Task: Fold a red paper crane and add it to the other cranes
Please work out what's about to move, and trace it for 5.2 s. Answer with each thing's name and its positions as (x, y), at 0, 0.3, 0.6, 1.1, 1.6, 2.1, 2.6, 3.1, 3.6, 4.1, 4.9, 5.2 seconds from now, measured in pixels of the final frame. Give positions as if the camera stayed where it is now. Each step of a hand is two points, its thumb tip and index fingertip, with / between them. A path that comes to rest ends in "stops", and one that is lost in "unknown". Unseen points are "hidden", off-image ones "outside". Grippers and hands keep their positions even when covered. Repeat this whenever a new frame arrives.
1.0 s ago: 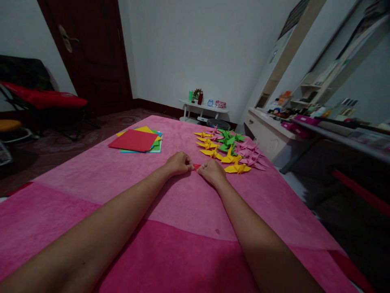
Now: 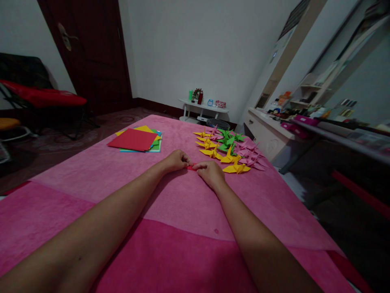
red folded origami paper: (191, 168) (193, 167) (194, 168) (197, 167) (197, 168) (197, 156) (204, 153) (210, 153) (215, 172) (209, 161) (217, 177) (205, 165)
right hand: (199, 170)/(195, 167) (199, 170)/(195, 168) (200, 171)/(199, 169) (205, 174)/(207, 170) (203, 169)/(205, 169) (207, 158)/(209, 158) (208, 151)/(207, 156) (218, 151)/(215, 158) (209, 160)/(212, 166) (213, 154)/(211, 156) (210, 174)/(202, 168) (212, 159)/(208, 163)

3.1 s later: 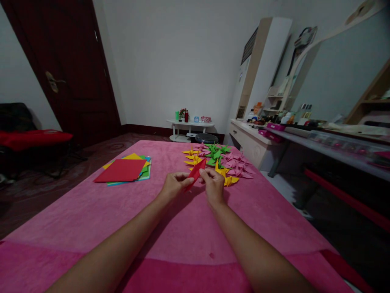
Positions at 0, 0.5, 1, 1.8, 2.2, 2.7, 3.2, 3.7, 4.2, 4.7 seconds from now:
red folded origami paper: (196, 173) (202, 190) (195, 181) (203, 196) (193, 185) (184, 188) (179, 196) (179, 195) (177, 195) (175, 194)
left hand: (196, 180)/(194, 180) (197, 177)/(194, 189) (189, 173)/(196, 182) (195, 199)/(199, 190) (186, 190)/(181, 190) (176, 191)/(179, 188) (170, 202)/(180, 197) (173, 193)/(177, 192) (168, 198)/(175, 201) (169, 199)/(174, 202)
right hand: (202, 170)/(201, 177) (196, 180)/(199, 184) (197, 173)/(197, 175) (196, 194)/(190, 189) (199, 178)/(196, 182) (190, 191)/(187, 188) (187, 197)/(185, 196) (188, 192)/(184, 191) (184, 196)/(181, 198) (180, 198)/(180, 199)

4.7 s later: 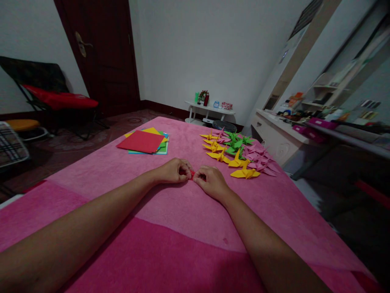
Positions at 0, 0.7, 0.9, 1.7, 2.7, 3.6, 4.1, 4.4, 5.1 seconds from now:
red folded origami paper: (193, 174) (193, 174) (193, 174) (200, 177) (198, 177) (199, 176) (199, 177) (200, 178) (203, 168)
left hand: (186, 178)/(190, 181) (189, 177)/(189, 182) (189, 177)/(190, 181) (194, 178)/(189, 180) (194, 177)/(191, 180) (194, 178)/(190, 180) (187, 178)/(187, 176) (183, 178)/(186, 172) (189, 170)/(189, 156)
right hand: (197, 179)/(196, 181) (198, 178)/(196, 180) (197, 178)/(196, 180) (209, 178)/(203, 177) (205, 179)/(204, 180) (202, 180)/(207, 182) (210, 182)/(212, 184) (219, 184)/(221, 184) (206, 171)/(208, 172)

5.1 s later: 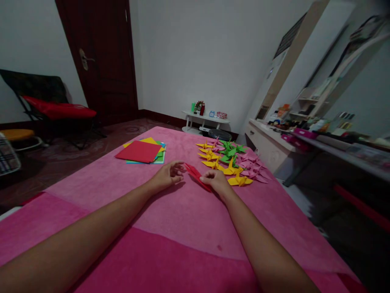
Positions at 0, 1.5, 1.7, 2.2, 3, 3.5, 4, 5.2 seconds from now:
red folded origami paper: (197, 177) (196, 166) (198, 172) (198, 173) (195, 172) (198, 177) (196, 178) (194, 181)
left hand: (184, 179)/(185, 165) (197, 169)/(194, 173) (196, 169)/(194, 172) (198, 171)/(196, 174) (198, 172)/(196, 172) (198, 172)/(194, 177) (199, 172)/(192, 178) (199, 172)/(197, 177)
right hand: (200, 179)/(203, 181) (202, 175)/(198, 171) (206, 169)/(207, 164) (202, 174)/(200, 175) (202, 174)/(198, 174) (201, 172)/(198, 177) (200, 175)/(201, 184) (198, 176)/(199, 188)

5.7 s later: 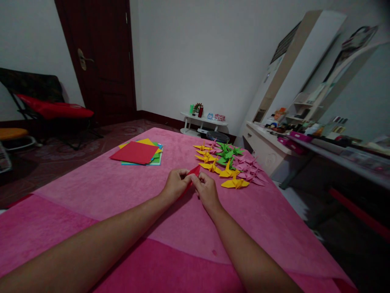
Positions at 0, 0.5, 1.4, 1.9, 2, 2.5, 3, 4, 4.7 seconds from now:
red folded origami paper: (193, 174) (194, 177) (195, 184) (201, 180) (202, 179) (189, 167) (191, 175) (192, 183) (192, 188)
left hand: (195, 176)/(191, 182) (197, 174)/(195, 182) (200, 180)/(198, 186) (201, 185)/(198, 189) (199, 184)/(195, 188) (181, 162)/(179, 162) (194, 174)/(188, 181) (192, 173)/(189, 181) (195, 178)/(192, 185)
right hand: (193, 175)/(198, 184) (199, 173)/(200, 184) (203, 172)/(202, 182) (212, 169)/(212, 179) (214, 168)/(213, 176) (200, 172)/(202, 175) (195, 174)/(196, 177) (195, 175)/(195, 176) (200, 174)/(199, 182)

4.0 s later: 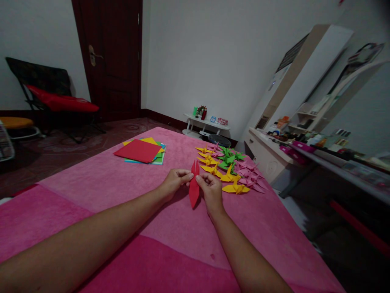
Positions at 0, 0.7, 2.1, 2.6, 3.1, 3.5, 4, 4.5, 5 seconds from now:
red folded origami paper: (194, 185) (194, 190) (192, 190) (192, 189) (194, 189) (197, 189) (195, 184) (202, 174) (201, 185)
left hand: (195, 176)/(191, 183) (197, 180)/(194, 187) (201, 183)/(203, 189) (199, 182)/(199, 192) (201, 181)/(197, 191) (201, 183)/(193, 193) (201, 181)/(196, 182) (193, 169)/(193, 167) (203, 180)/(199, 186)
right hand: (198, 177)/(197, 179) (202, 176)/(201, 185) (204, 175)/(203, 178) (204, 175)/(201, 179) (203, 177)/(202, 181) (205, 177)/(204, 184) (216, 169)/(207, 172) (211, 174)/(210, 173) (208, 173)/(210, 166)

